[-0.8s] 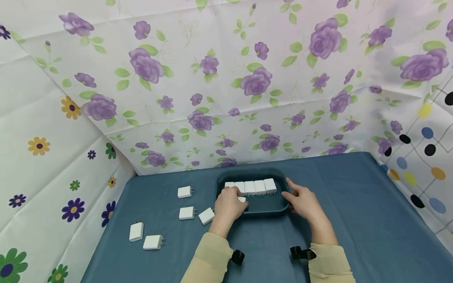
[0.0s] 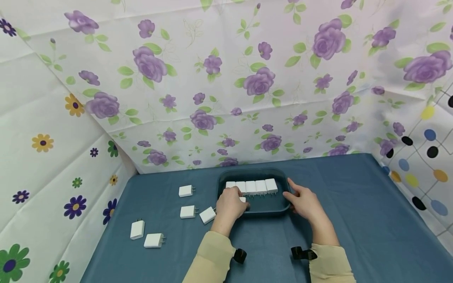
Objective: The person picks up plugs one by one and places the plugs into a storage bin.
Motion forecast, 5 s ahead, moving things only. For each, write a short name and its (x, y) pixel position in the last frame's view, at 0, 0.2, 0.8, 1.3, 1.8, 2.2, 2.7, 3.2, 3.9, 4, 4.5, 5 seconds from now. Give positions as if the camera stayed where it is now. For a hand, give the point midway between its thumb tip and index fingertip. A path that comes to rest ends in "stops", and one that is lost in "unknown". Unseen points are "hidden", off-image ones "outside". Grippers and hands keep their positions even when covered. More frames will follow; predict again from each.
left hand: (243, 199) (243, 198) (242, 194) (229, 183) (204, 192) (206, 201) (209, 207) (210, 209) (215, 212) (215, 214) (214, 219) (213, 215)

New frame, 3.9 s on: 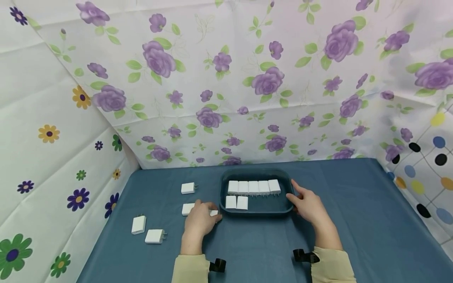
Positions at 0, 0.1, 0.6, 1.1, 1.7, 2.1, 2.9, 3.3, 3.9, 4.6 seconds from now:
white plug: (213, 213) (213, 214) (212, 216) (213, 216) (214, 215) (214, 215) (213, 213) (210, 206) (209, 199) (216, 196)
left hand: (218, 211) (217, 213) (217, 218) (216, 214) (218, 212) (217, 212) (214, 211) (212, 204) (212, 196) (218, 191)

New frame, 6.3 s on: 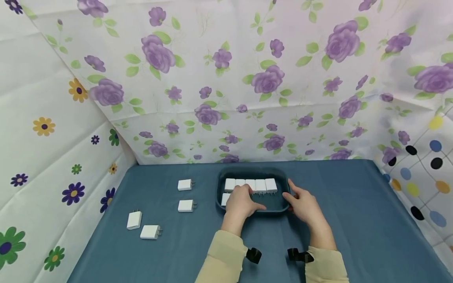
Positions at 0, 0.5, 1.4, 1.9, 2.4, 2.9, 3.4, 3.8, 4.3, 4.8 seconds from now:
white plug: (185, 206) (185, 206) (185, 206) (185, 206) (188, 205) (194, 205) (194, 205) (193, 205) (195, 204) (197, 199)
left hand: (255, 198) (252, 196) (191, 185) (180, 193) (191, 197) (198, 200) (199, 202) (198, 202) (199, 200) (201, 195)

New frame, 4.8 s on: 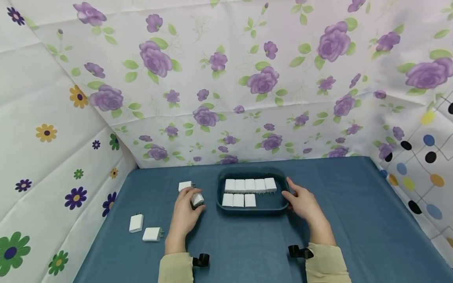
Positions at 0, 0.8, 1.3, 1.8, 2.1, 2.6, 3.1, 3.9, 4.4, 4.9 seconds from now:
white plug: (197, 199) (211, 189) (248, 194) (262, 196) (264, 198) (261, 200) stops
left hand: (201, 196) (216, 189) (251, 193) (265, 196) (267, 199) (265, 198) (262, 195) (262, 194) (260, 189) (253, 182)

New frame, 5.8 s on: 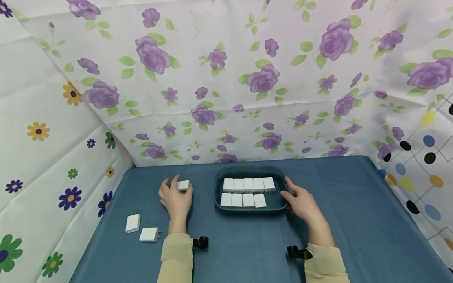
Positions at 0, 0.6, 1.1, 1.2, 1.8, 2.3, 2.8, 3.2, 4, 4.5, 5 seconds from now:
white plug: (183, 186) (190, 191) (190, 193) (190, 194) (191, 185) (219, 182) (234, 185) (257, 189) (273, 197) stops
left hand: (184, 179) (193, 187) (192, 191) (193, 191) (197, 181) (223, 178) (238, 184) (260, 188) (278, 196) stops

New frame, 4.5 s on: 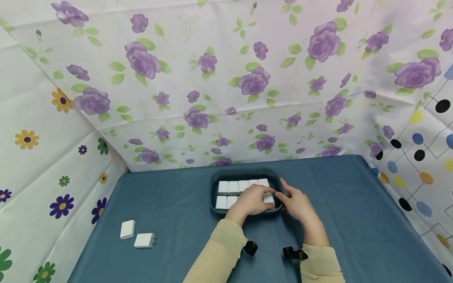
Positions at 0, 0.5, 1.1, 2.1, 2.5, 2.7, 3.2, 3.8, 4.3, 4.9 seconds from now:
white plug: (144, 241) (144, 241) (144, 241) (144, 241) (144, 241) (144, 241) (146, 238) (157, 233) stops
left hand: (272, 198) (271, 197) (263, 188) (184, 185) (144, 198) (136, 214) (151, 234) (167, 232) (162, 232) (163, 230)

